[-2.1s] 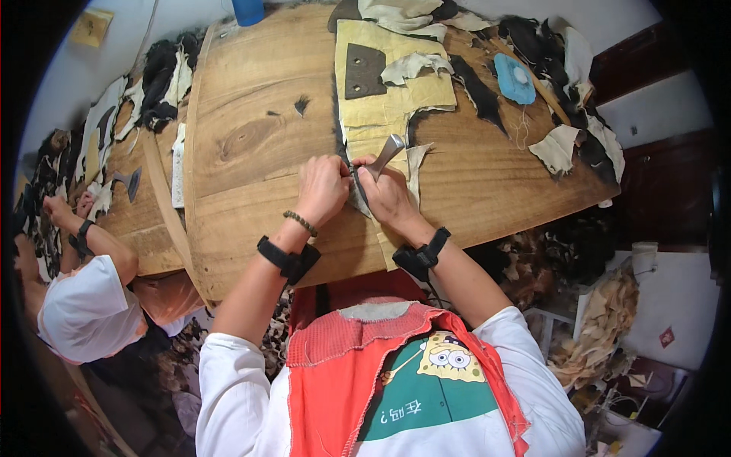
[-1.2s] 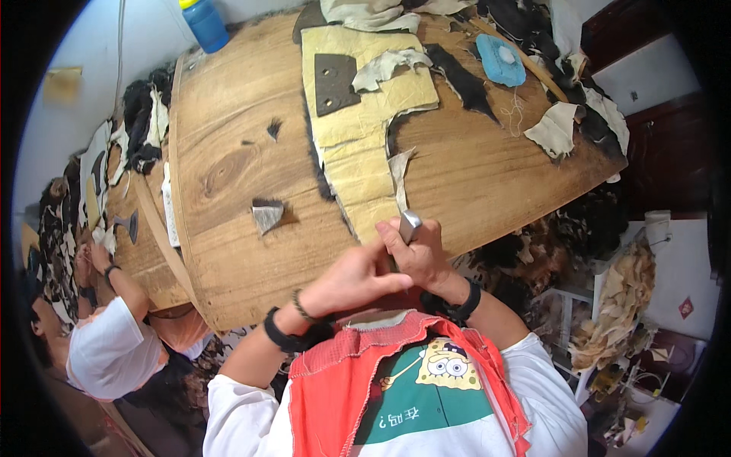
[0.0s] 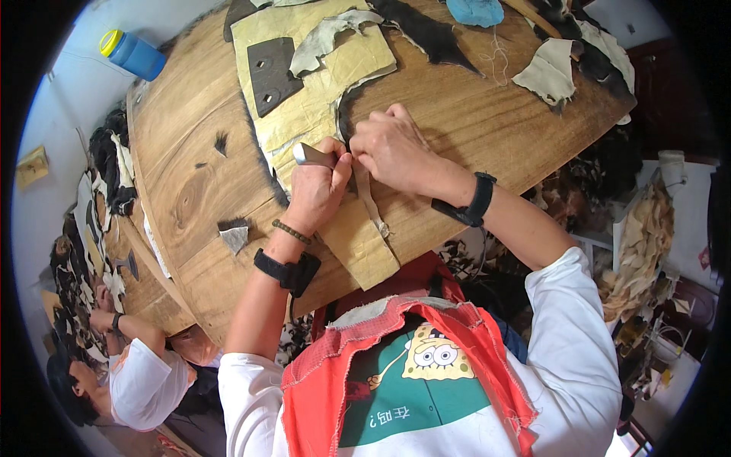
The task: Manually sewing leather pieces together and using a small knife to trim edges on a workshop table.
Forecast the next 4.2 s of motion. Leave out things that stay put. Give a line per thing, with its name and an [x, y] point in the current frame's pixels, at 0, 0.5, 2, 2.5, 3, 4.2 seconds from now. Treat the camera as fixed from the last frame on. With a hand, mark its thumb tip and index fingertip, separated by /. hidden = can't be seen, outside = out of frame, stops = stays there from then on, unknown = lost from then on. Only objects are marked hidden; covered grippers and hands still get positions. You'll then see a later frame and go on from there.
metal trimming knife with flared blade: [320, 158] [339, 200] [371, 180] [321, 204] [331, 206] [352, 208]
yellow taped pattern template: [300, 114] [300, 114] [287, 103] [303, 109] stops
small jagged cream leather offcut: hidden hidden [363, 248] [363, 246] [363, 251] [346, 247]
left hand: [346, 156]/[342, 159] [361, 194]/[358, 200] [271, 239]/[269, 236] [323, 230]/[318, 235] [325, 237]/[321, 241] [360, 247]/[353, 247]
right hand: [360, 154]/[359, 154] [365, 147]/[365, 147] [350, 197]/[338, 205] [316, 227]/[308, 221] [335, 231]/[326, 228] [353, 233]/[343, 234]

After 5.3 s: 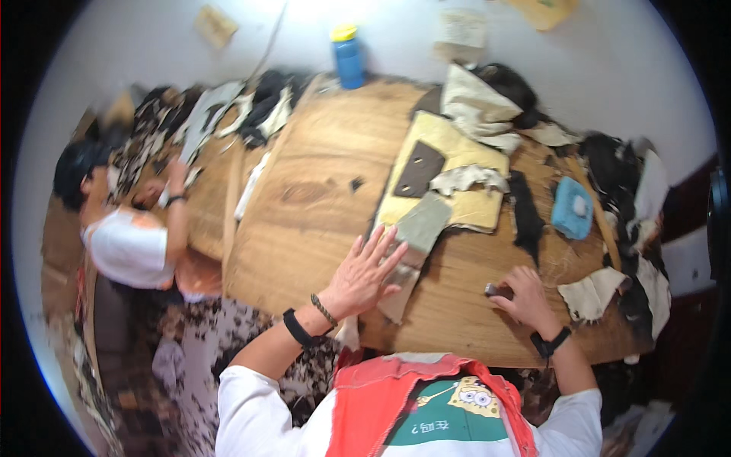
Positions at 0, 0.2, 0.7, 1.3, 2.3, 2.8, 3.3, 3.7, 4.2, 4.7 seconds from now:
yellow taped pattern template: [425, 213] [421, 172] [421, 172] [421, 172] [421, 172] [421, 172] [421, 172] [421, 172] [418, 175] [411, 188]
long black fur piece with cream backing: [525, 217] [525, 217] [525, 217] [525, 217] [525, 217] [420, 322] [407, 303] [412, 303] [411, 307] [396, 303]
small dark fur piece: [429, 101] [429, 101] [429, 104] hidden [518, 186] [526, 219] stops
left hand: [396, 284]/[399, 241] [405, 297]/[420, 255] [401, 310]/[410, 270] [419, 280]/[418, 234] [415, 278]/[420, 233] [390, 341]/[402, 298] [372, 272]/[368, 270] [407, 313]/[405, 275] [413, 330]/[415, 293] [363, 307]/[368, 297]
right hand: [501, 290]/[509, 283] [497, 212]/[503, 212] [432, 135]/[433, 125] [413, 86]/[416, 81] [532, 184]/[536, 180] [444, 331]/[444, 324] [444, 314]/[449, 317] [448, 253]/[465, 245] [425, 212]/[428, 205] [427, 263]/[420, 263]

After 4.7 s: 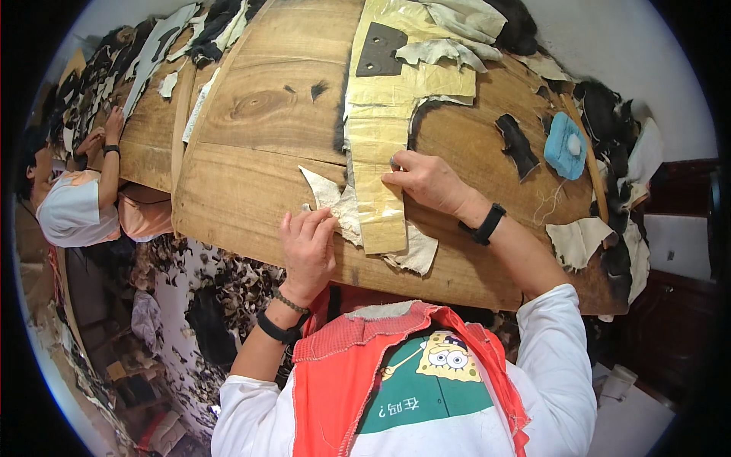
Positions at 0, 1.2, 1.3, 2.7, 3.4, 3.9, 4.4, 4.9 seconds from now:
yellow taped pattern template: [385, 96] [403, 81] stops
long black fur piece with cream backing: [363, 228] [363, 228] [363, 228] [364, 227] [369, 216] [368, 218] [368, 217] [379, 221]
needle with white thread: [549, 206] [549, 206] [547, 203] [393, 198] [380, 198] [388, 195] [375, 192] [373, 181]
left hand: [327, 233]/[332, 221] [350, 239]/[349, 197] [349, 238]/[347, 197] [353, 197]/[362, 182] [359, 189]/[359, 184] [356, 193]/[355, 186] [361, 187]/[365, 181] [361, 188]/[363, 184]
right hand: [401, 182]/[394, 181] [565, 157]/[563, 164] [570, 153]/[568, 159] [377, 205]/[388, 188] [384, 200]/[389, 205] [391, 201]/[394, 199] [378, 196]/[384, 192] [380, 182]/[380, 179]

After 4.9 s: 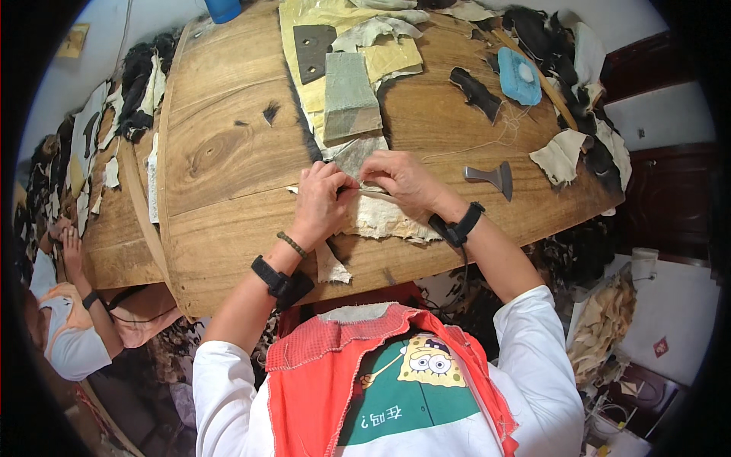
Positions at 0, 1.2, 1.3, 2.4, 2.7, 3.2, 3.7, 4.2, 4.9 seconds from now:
needle with white thread: [361, 181] [352, 188] [349, 188] [366, 199] [469, 276] [372, 197] [350, 253] [362, 210] [357, 202]
left hand: [352, 192]/[352, 188] [349, 190]/[347, 187] [349, 190]/[347, 188] [352, 193]/[354, 186] [353, 194]/[354, 189] [352, 194]/[354, 187] [349, 192]/[349, 188] [352, 170]/[345, 176] [354, 194]/[349, 184]
right hand: [369, 178]/[368, 175] [362, 204]/[364, 200] [359, 205]/[362, 201] [366, 206]/[378, 211] [492, 294]/[497, 293] [373, 215]/[385, 216] [359, 312]/[368, 307] [370, 216]/[375, 219] [368, 219]/[374, 223]

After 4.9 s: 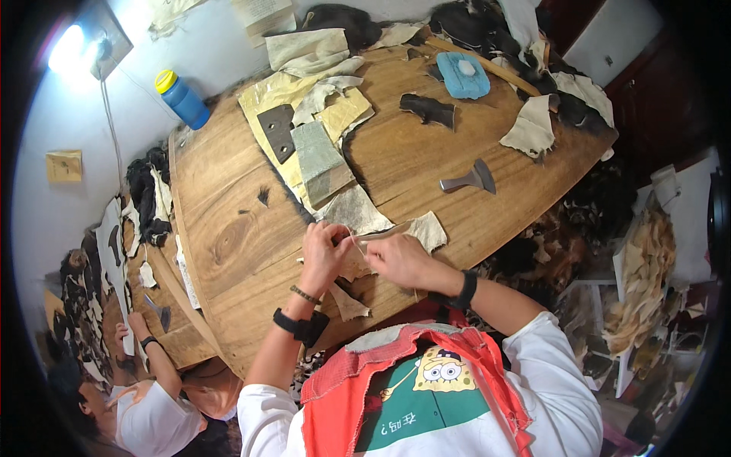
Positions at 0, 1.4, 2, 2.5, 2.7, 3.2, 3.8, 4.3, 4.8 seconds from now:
long black fur piece with cream backing: [371, 251] [383, 249] [385, 253] [387, 255] [388, 256] [384, 260] [382, 252] stops
needle with white thread: [360, 246] [436, 228] [402, 217] [401, 223] [397, 214] [384, 228] [381, 211] [377, 220] [377, 239]
right hand: [369, 257]/[377, 259] [427, 237]/[439, 233] [405, 222]/[404, 216] [404, 228]/[404, 226] [400, 220]/[399, 210] [389, 242]/[386, 222] [385, 209]/[383, 208] [380, 216]/[376, 213] [381, 237]/[372, 223]

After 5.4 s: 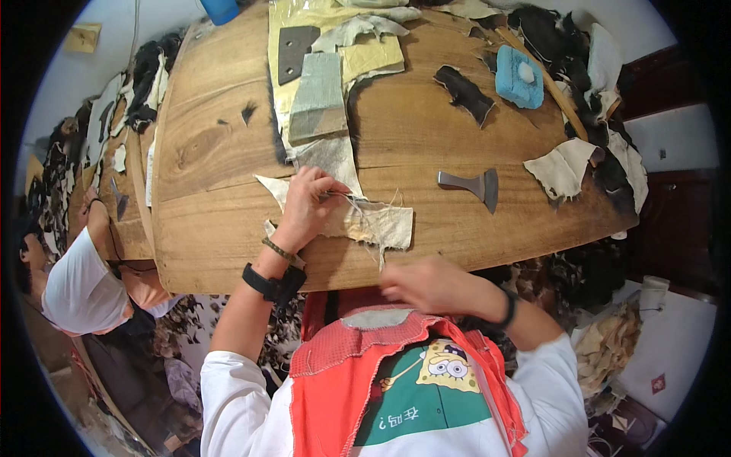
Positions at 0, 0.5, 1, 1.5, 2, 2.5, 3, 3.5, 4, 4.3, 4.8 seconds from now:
needle with white thread: [375, 246] [520, 239] [375, 210] [417, 271] [356, 238] [355, 247] [360, 268] [362, 224] [363, 213] [369, 265] [501, 199]
left hand: [339, 201]/[342, 192] [339, 205]/[344, 189] [325, 191]/[327, 178] [342, 199]/[344, 191] [341, 197]/[340, 193] [343, 215]/[346, 212] [348, 191]/[344, 187] [349, 197]/[346, 189] [342, 200]/[342, 187] [341, 196]/[343, 192] [341, 208]/[346, 209]
right hand: [387, 296]/[391, 283] [581, 242]/[581, 238] [372, 209]/[382, 208] [412, 290]/[426, 283] [360, 260]/[363, 258] [361, 254]/[356, 253] [376, 317]/[374, 313] [365, 236]/[368, 233] [370, 219]/[368, 215] [388, 288]/[388, 284] [512, 139]/[514, 139]

